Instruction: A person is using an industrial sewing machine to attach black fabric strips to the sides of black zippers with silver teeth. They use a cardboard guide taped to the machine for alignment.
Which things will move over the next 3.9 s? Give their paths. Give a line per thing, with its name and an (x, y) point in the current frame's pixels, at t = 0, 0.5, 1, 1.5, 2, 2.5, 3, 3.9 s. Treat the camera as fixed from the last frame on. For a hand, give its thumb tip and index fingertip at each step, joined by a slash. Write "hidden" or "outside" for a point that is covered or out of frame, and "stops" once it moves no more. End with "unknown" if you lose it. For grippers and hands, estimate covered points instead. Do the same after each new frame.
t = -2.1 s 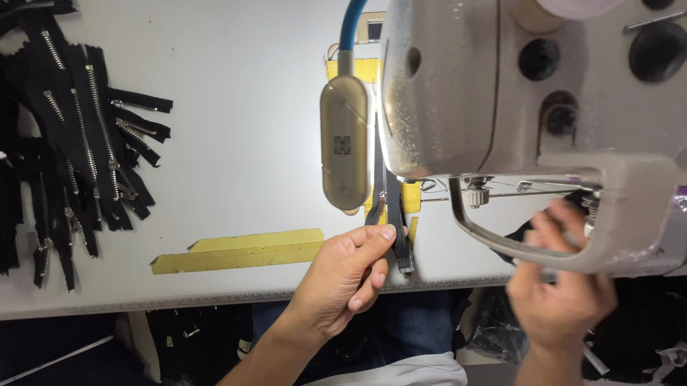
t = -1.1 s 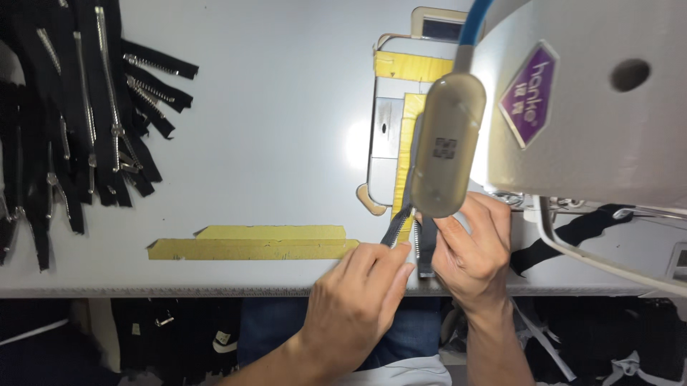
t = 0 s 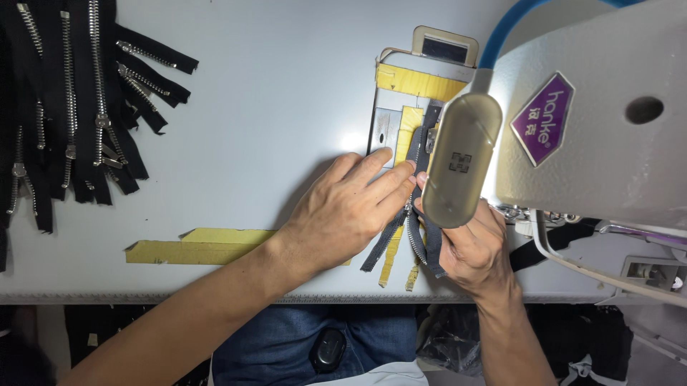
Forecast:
black zipper with fabric strip: (416, 184) (416, 201) (418, 229) (422, 234) (425, 231) (424, 225) (427, 224) (420, 163)
left hand: (407, 188)/(410, 179) (403, 182)/(394, 189) (393, 184)/(387, 198) (385, 187)/(377, 201) (397, 175)/(400, 172) (400, 183)/(406, 151) (374, 197)/(402, 160) (405, 185)/(411, 164)
right hand: (434, 203)/(420, 191) (457, 214)/(431, 212) (458, 219)/(431, 209) (457, 220)/(425, 199) (453, 209)/(430, 208) (459, 213)/(428, 190) (462, 203)/(427, 179) (437, 204)/(424, 201)

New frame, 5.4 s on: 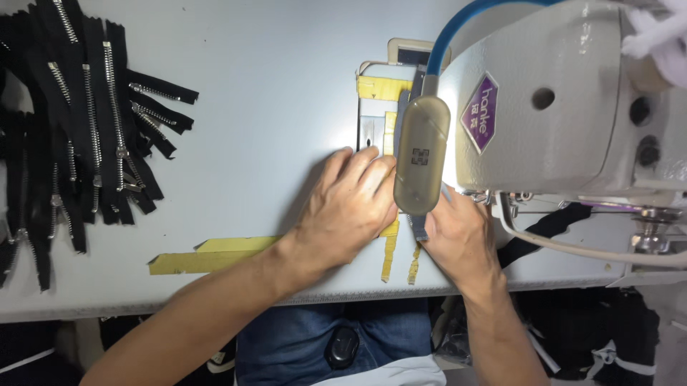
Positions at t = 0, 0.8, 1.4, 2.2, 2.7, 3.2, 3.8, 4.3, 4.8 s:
black zipper with fabric strip: (400, 134) (401, 153) (416, 196) (413, 188) (410, 167) (405, 171) (411, 163) (423, 198) (415, 203)
left hand: (396, 195)/(398, 173) (396, 179)/(391, 187) (400, 181)/(397, 195) (406, 111)/(403, 112) (389, 118)/(385, 114) (413, 122)/(378, 136) (397, 130)/(422, 125) (397, 198)/(426, 185) (390, 192)/(401, 193)
right hand: (439, 206)/(426, 198) (411, 221)/(403, 192) (410, 229)/(417, 206) (406, 223)/(404, 208) (402, 229)/(418, 208) (403, 243)/(401, 230) (407, 244)/(404, 233) (423, 241)/(417, 232) (417, 248)/(410, 228)

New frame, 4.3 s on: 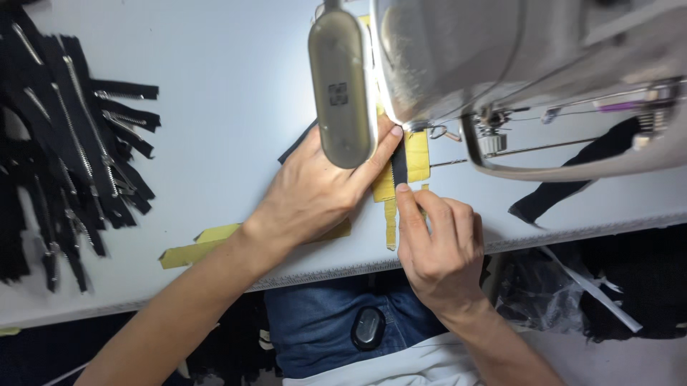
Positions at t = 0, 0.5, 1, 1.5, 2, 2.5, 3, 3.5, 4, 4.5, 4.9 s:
black zipper with fabric strip: (398, 145) (392, 154) (372, 99) (380, 95) (368, 93) (377, 90) (364, 78) (386, 171) (379, 164) (392, 153) (385, 134)
left hand: (364, 151)/(394, 129) (355, 145)/(373, 145) (357, 150)/(371, 139) (340, 140)/(361, 124) (336, 126)/(352, 124) (358, 124)/(360, 128) (363, 139)/(357, 173) (347, 160)/(336, 192) (354, 155)/(343, 166) (384, 146)/(393, 132) (380, 163)/(393, 138)
right hand: (410, 196)/(401, 187) (406, 206)/(395, 184) (414, 177)/(415, 143) (426, 169)/(434, 152) (389, 159)/(398, 173) (426, 150)/(430, 152) (377, 190)/(380, 179) (428, 193)/(431, 167) (406, 156)/(419, 178) (412, 152)/(405, 144) (401, 197)/(398, 166)

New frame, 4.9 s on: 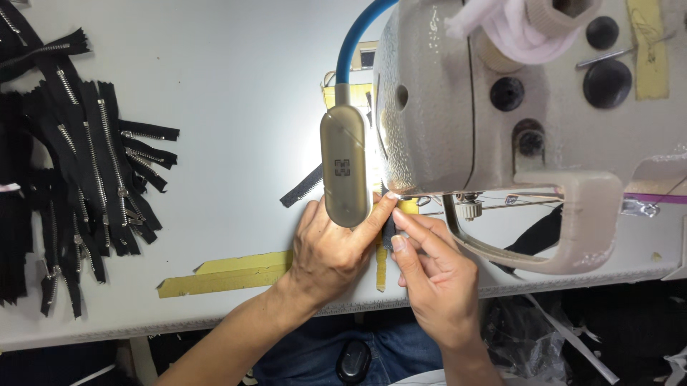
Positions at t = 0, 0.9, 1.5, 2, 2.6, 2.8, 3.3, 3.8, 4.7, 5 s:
black zipper with fabric strip: (385, 188) (386, 188) (387, 184) (384, 174) (390, 197) (372, 142) (382, 147) (379, 146) (380, 149) (382, 154)
left hand: (380, 214)/(393, 193) (374, 215)/(391, 196) (373, 198)/(372, 197) (370, 196)/(365, 200) (361, 200)/(363, 197) (350, 187)/(358, 179) (369, 196)/(375, 189) (358, 174)/(375, 165) (360, 185)/(372, 169) (357, 186)/(366, 176)
right hand: (397, 244)/(395, 215) (393, 236)/(399, 210) (410, 236)/(410, 219) (421, 184)/(423, 194) (415, 179)/(400, 178) (427, 187)/(411, 179) (431, 185)/(427, 201) (416, 190)/(402, 183) (410, 201)/(402, 205) (421, 209)/(415, 208)

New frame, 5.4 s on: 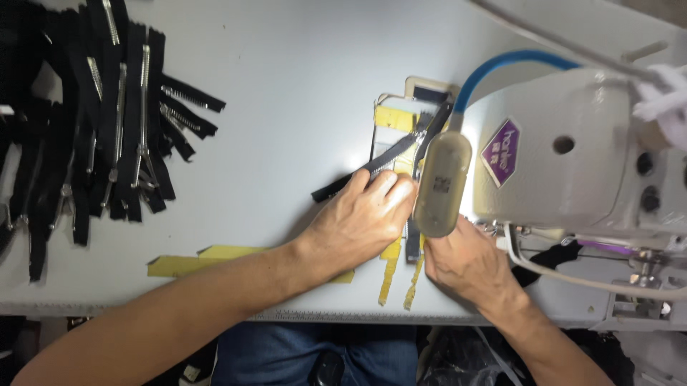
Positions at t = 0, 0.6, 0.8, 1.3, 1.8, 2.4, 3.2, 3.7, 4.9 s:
black zipper with fabric strip: (419, 166) (417, 159) (417, 161) (423, 160) (422, 171) (422, 176) (420, 180) (421, 165) (412, 172)
loose pile of black zippers: (118, 145) (118, 145) (118, 145) (118, 145) (118, 145) (121, 185) (129, 189) (149, 184) (149, 184)
left hand: (401, 198)/(409, 190) (392, 267)/(396, 250) (395, 305)/(397, 290) (397, 300)/(400, 291) (271, 163)/(261, 127) (182, 163)/(177, 127) (230, 184)/(236, 162) (153, 83)/(137, 86) (231, 111)/(206, 142)
right hand: (426, 233)/(433, 230) (411, 243)/(421, 233) (406, 246)/(423, 233) (414, 242)/(429, 235) (409, 241)/(416, 240) (408, 243)/(413, 239) (406, 244)/(413, 241) (406, 241)/(411, 238) (407, 248)/(414, 240)

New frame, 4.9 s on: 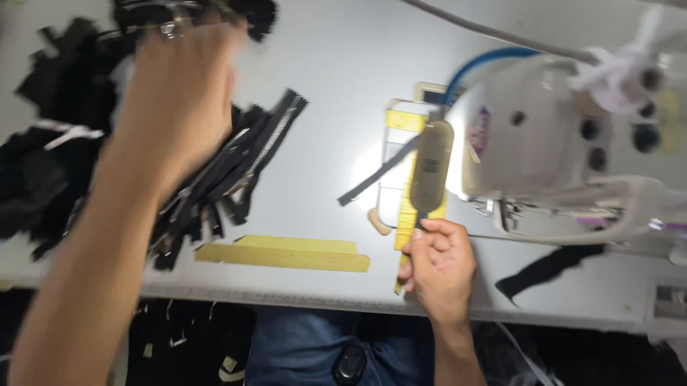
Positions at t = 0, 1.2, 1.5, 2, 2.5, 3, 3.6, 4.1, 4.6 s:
black zipper with fabric strip: (419, 161) (398, 158) (401, 154) (428, 196) (433, 187) (416, 134) (425, 148) (426, 148) (424, 136)
rubber-banded bundle of black zippers: (193, 16) outside outside outside outside outside hidden hidden hidden
left hand: (258, 112)/(238, 137) (414, 207)/(428, 200) (416, 208)/(419, 203) (410, 199)/(431, 188) (406, 189)/(405, 207) (414, 197)/(411, 196) (406, 178)/(419, 166) (405, 181)/(418, 169) (404, 178)/(416, 161)
right hand: (416, 231)/(424, 225) (425, 241)/(429, 218) (421, 252)/(426, 217) (428, 253)/(428, 217) (426, 247)/(428, 211) (441, 228)/(441, 196) (436, 202)/(439, 184) (438, 205)/(441, 188) (439, 214)/(432, 198)

